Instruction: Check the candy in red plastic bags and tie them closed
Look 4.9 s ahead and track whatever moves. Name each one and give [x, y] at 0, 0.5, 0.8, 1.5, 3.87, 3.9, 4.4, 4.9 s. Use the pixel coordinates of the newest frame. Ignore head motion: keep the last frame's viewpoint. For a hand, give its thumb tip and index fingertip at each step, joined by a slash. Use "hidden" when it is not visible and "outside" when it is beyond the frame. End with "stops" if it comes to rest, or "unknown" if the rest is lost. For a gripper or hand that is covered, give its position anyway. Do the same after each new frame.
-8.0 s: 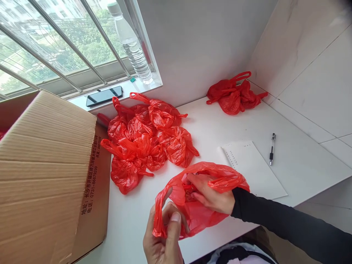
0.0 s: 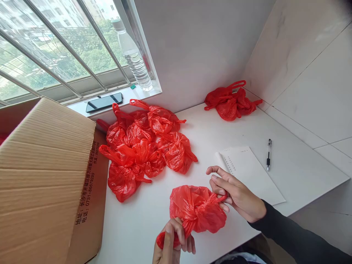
red plastic bag of candy: [198, 210] [197, 208] [195, 208] [194, 208] [125, 167] [121, 168] [128, 163] [162, 144]
right hand: [211, 175]/[208, 175] [217, 169]/[212, 162] [214, 173]/[213, 183] [211, 185]/[201, 180] unknown

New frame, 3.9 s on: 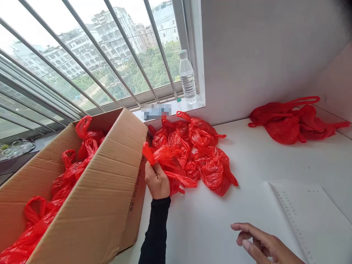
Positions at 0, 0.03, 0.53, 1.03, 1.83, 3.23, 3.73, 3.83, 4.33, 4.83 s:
red plastic bag of candy: [168, 167] [165, 167] [169, 164] [202, 153] [208, 153] [207, 160] stops
red plastic bag of candy: [284, 130] [284, 130] [284, 130] [284, 130] [274, 127] [235, 223] [239, 223] [242, 219] [242, 214] [246, 219]
left hand: [161, 160]/[157, 157] [157, 159]/[153, 157] [160, 158]/[156, 155] [199, 147]/[192, 140] [209, 154]/[194, 141] [217, 225]/[223, 220] [226, 223]/[230, 217] [210, 212]/[210, 210] [206, 209]/[198, 206] [212, 217]/[204, 217]

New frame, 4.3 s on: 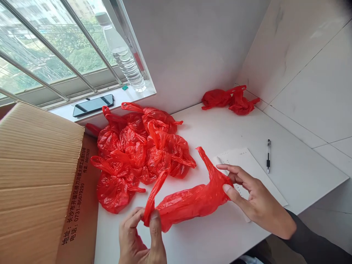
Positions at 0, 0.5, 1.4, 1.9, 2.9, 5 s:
red plastic bag of candy: [190, 202] [190, 207] [191, 211] [189, 211] [195, 218] outside
left hand: [157, 211]/[149, 211] [162, 218]/[157, 220] [173, 218]/[169, 223] [167, 221]/[167, 223] [170, 224]/[169, 225] outside/[188, 233]
right hand: [225, 184]/[217, 167] [222, 242]/[204, 252] [212, 211]/[193, 198] [204, 203]/[197, 207] [209, 224]/[199, 223] unknown

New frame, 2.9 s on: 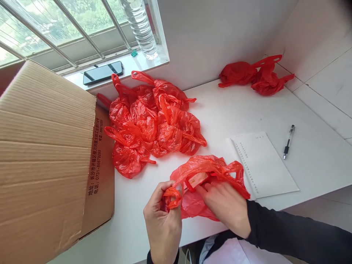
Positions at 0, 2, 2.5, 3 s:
red plastic bag of candy: [203, 187] [215, 233] [205, 232] [195, 232]
left hand: [179, 189]/[178, 190] [196, 229]/[199, 197] unknown

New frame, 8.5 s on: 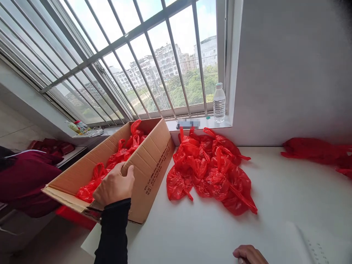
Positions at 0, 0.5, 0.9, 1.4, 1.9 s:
red plastic bag of candy: [186, 154] [188, 151] [186, 169] outside outside
left hand: [130, 165]/[124, 164] [182, 150]/[178, 147] [175, 163]/[178, 166] [217, 248]/outside outside

